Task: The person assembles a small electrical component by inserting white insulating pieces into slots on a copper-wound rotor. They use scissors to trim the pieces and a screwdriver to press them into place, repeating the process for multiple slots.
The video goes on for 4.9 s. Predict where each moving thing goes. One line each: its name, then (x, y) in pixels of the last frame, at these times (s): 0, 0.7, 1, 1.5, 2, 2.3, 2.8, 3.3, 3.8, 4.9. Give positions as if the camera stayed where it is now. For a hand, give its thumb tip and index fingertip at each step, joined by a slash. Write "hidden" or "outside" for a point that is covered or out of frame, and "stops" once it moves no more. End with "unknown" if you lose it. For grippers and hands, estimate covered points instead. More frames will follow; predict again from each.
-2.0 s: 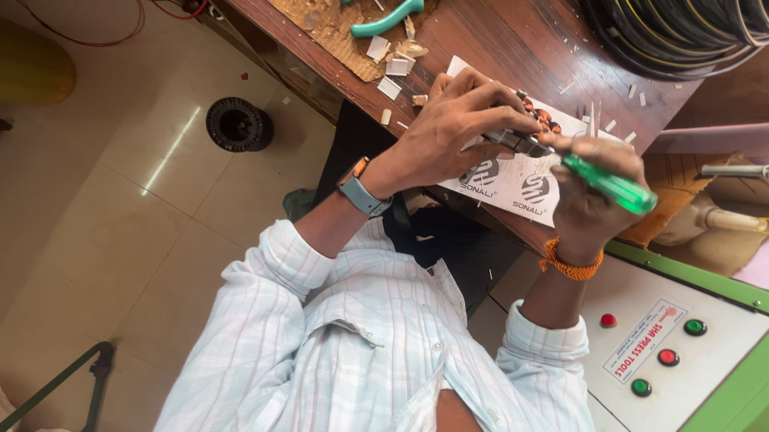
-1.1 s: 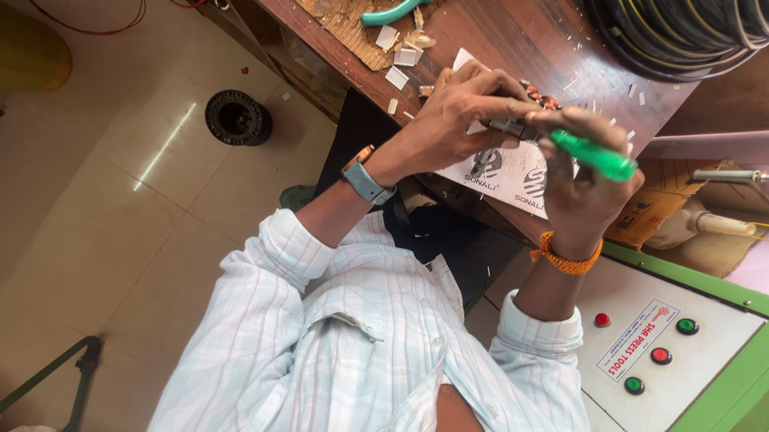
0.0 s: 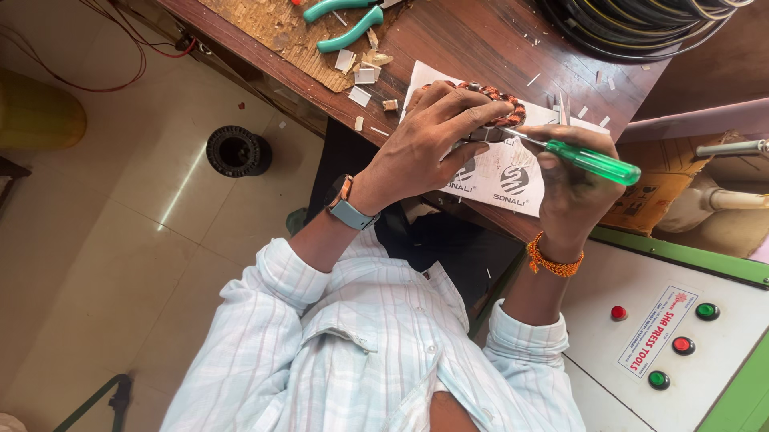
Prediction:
green-handled screwdriver: (572, 154) (577, 125) (585, 160) (572, 176) (576, 163) (623, 189) (562, 175) (558, 194) (608, 114) (496, 54)
copper-wound rotor with shaft: (476, 112) (485, 111) (491, 110) (487, 110) (491, 111) (495, 107) (496, 108) (497, 116) (492, 109) (489, 112)
left hand: (487, 153)/(509, 108) (481, 152)/(512, 112) (482, 149)/(509, 107) (487, 160)/(510, 109) (485, 146)/(517, 110) (479, 145)/(509, 106) (509, 138)/(514, 102) (506, 141)/(522, 115) (484, 136)/(496, 98) (483, 145)/(491, 111)
right hand: (540, 150)/(558, 130) (557, 130)/(560, 113) (565, 161)/(575, 141) (548, 174)/(565, 159) (551, 156)/(563, 149) (600, 189)/(611, 173) (534, 165)/(555, 159) (537, 182)/(547, 168) (587, 120)/(582, 111) (499, 144)/(499, 93)

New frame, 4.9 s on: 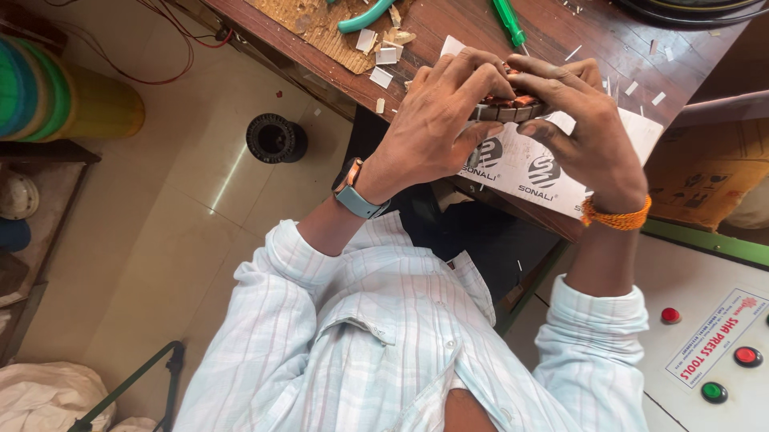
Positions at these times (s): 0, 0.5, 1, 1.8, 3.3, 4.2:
steel scissors: (609, 110) (609, 110) (609, 110) (609, 169) (681, 274) (470, 225)
small white insulating piece: (381, 77) (381, 77) (381, 77) (381, 77) (355, 117) (467, 190)
left hand: (495, 132)/(503, 95) (494, 126)/(497, 95) (496, 119)/(501, 89) (377, 83)/(366, 68) (363, 101)/(371, 101) (464, 183)/(465, 177)
right hand: (513, 131)/(511, 75) (503, 129)/(501, 70) (504, 123)/(512, 63) (608, 211)/(619, 202) (601, 253)/(624, 244) (441, 299)/(429, 243)

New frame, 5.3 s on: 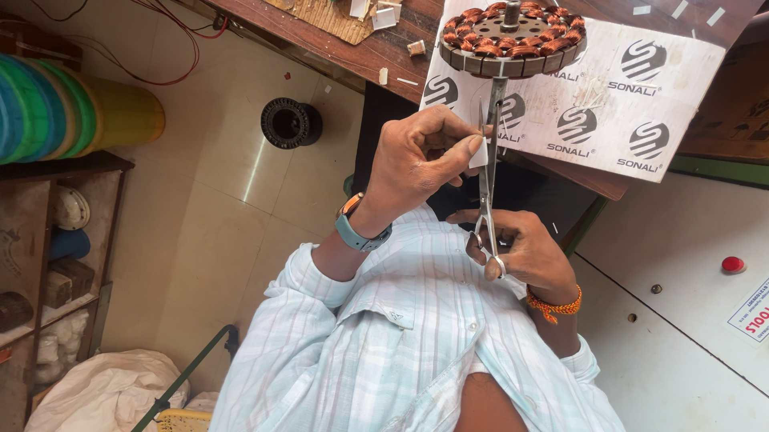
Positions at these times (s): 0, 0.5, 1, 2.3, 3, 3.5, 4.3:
steel scissors: (487, 190) (475, 187) (649, 190) (657, 186) (496, 192) stops
left hand: (475, 142)/(475, 140) (461, 134)/(460, 137) (469, 152)/(495, 137) (513, 184)/(536, 169) (487, 144)/(484, 135) (483, 146)/(485, 138) (484, 138)/(485, 134)
right hand: (475, 277)/(456, 228) (472, 269)/(450, 226) (552, 230)/(553, 171) (524, 174)/(553, 162) (482, 285)/(460, 227) (488, 281)/(462, 227) (479, 278)/(464, 227)

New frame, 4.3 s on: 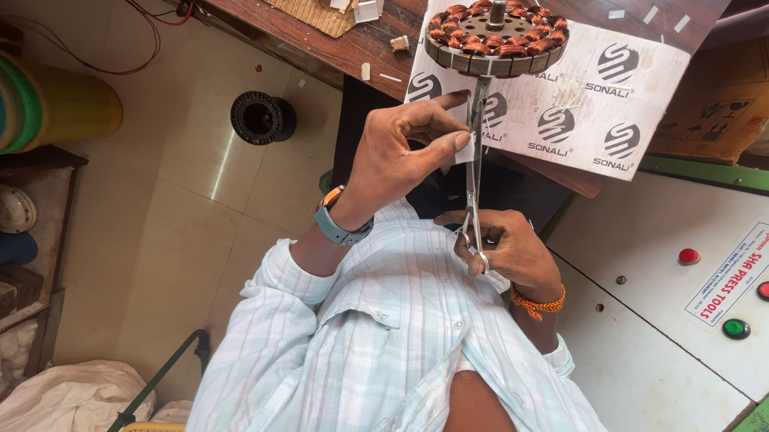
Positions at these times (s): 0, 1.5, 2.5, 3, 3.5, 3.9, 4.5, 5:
steel scissors: (473, 186) (635, 201) (521, 166) (479, 187) (479, 183) (652, 141) (623, 29) (623, 29)
small white insulating piece: (465, 148) (466, 136) (485, 145) (474, 143) (471, 141) (459, 136) (464, 171) (506, 184)
left hand: (462, 138)/(463, 135) (452, 125)/(456, 124) (471, 140)/(479, 135) (469, 137)/(474, 133) (467, 133)/(470, 135) (444, 139)/(453, 112) (455, 164)/(462, 163) (488, 193)/(496, 177)
right hand: (458, 277)/(442, 226) (519, 222)/(528, 171) (484, 247)/(472, 191) (458, 266)/(453, 225) (460, 264)/(459, 237) (565, 201)/(579, 167) (482, 171)/(487, 162) (507, 187)/(518, 185)

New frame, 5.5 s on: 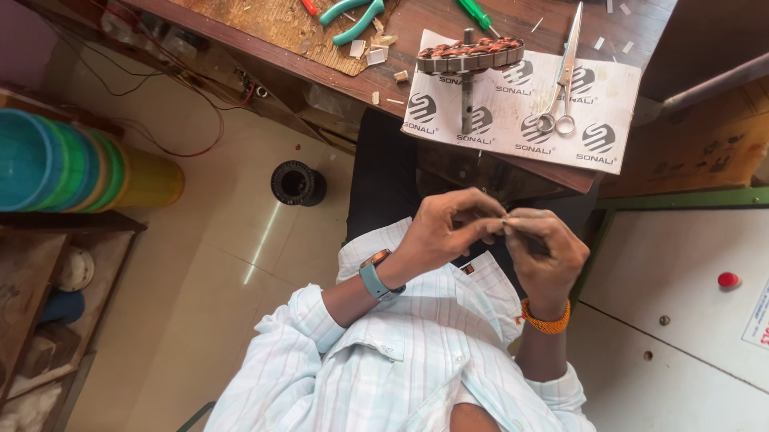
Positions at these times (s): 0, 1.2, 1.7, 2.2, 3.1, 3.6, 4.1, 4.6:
small white insulating piece: (503, 221) (543, 183) (531, 176) (519, 168) (459, 165) stops
left hand: (498, 224)/(501, 215) (542, 192)/(543, 184) (501, 173)/(505, 162) (508, 168)/(513, 154) (448, 171)/(451, 164) (455, 156)/(452, 150) (474, 163)/(476, 145) (455, 167)/(453, 158)
right hand: (503, 225)/(512, 222) (555, 182)/(553, 175) (520, 161)/(516, 157) (522, 166)/(527, 160) (465, 175)/(468, 160) (465, 153)/(464, 151) (487, 154)/(492, 139) (464, 167)/(466, 155)

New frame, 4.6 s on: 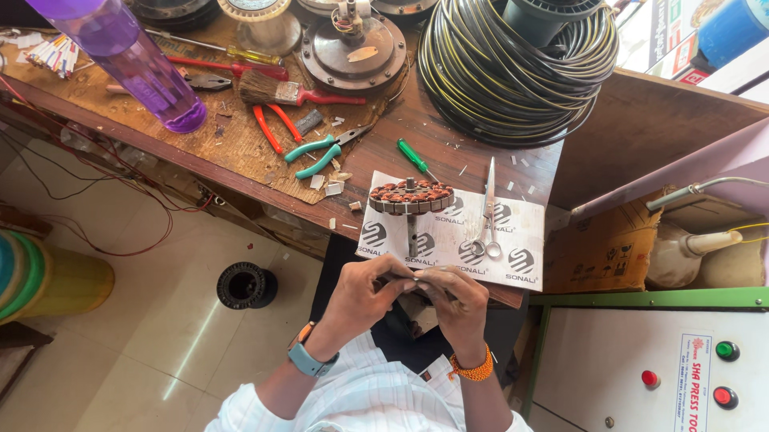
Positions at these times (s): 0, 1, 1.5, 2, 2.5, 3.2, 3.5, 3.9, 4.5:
copper-wound rotor with shaft: (411, 199) (411, 199) (411, 199) (411, 199) (411, 199) (411, 199) (430, 198) (435, 204) (433, 203)
small white insulating piece: (416, 278) (415, 296) (407, 288) (400, 280) (408, 310) (478, 323) (495, 325) (502, 273) (443, 219)
left hand: (412, 283)/(410, 276) (405, 301)/(402, 293) (398, 282)/(396, 279) (397, 285)/(395, 277) (396, 316)/(394, 303) (425, 254)/(436, 213) (434, 212)/(446, 176) (443, 212)/(432, 155) (439, 215)/(445, 175)
right hand: (419, 282)/(421, 273) (421, 297)/(422, 288) (411, 275)/(409, 272) (409, 286)/(412, 281) (415, 305)/(414, 305) (484, 324)/(480, 319) (499, 327)/(498, 323) (503, 271)/(510, 270) (440, 217)/(450, 217)

